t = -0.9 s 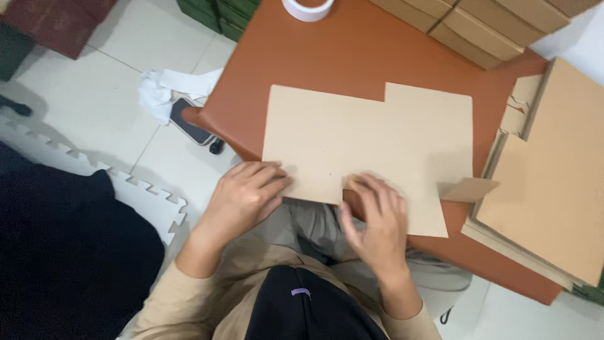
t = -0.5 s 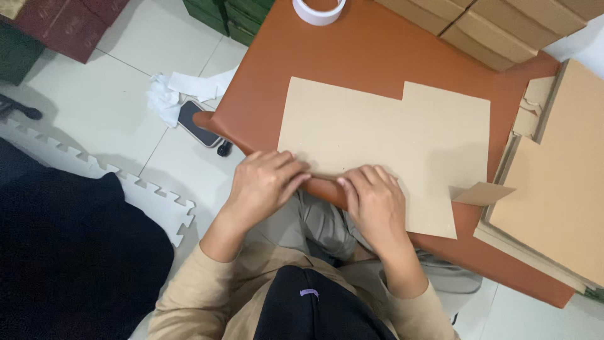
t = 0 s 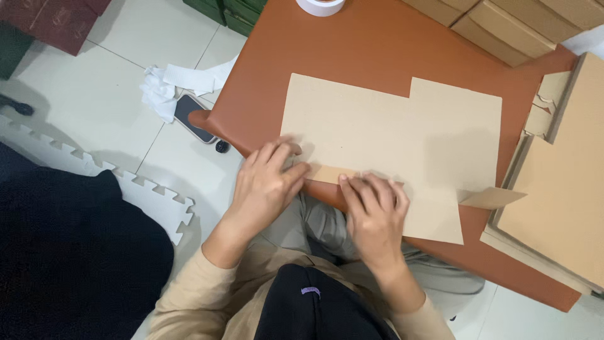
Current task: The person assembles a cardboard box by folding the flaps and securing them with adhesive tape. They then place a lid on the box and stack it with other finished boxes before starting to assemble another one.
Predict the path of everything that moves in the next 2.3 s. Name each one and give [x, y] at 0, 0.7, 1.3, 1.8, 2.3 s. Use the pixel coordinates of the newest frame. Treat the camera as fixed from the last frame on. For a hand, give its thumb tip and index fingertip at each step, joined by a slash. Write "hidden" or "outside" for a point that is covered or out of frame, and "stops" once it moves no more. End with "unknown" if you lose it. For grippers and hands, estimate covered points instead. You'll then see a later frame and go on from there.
flat die-cut cardboard box blank: [392, 147] [393, 150] [391, 149] [409, 163] [426, 286]
left hand: [303, 178]/[304, 172] [277, 181]/[278, 179] [278, 169]/[275, 166] [255, 174]/[243, 123] [296, 195]/[301, 155]
right hand: [348, 191]/[340, 184] [286, 188]/[289, 177] [286, 178]/[284, 175] [292, 199]/[286, 192] outside

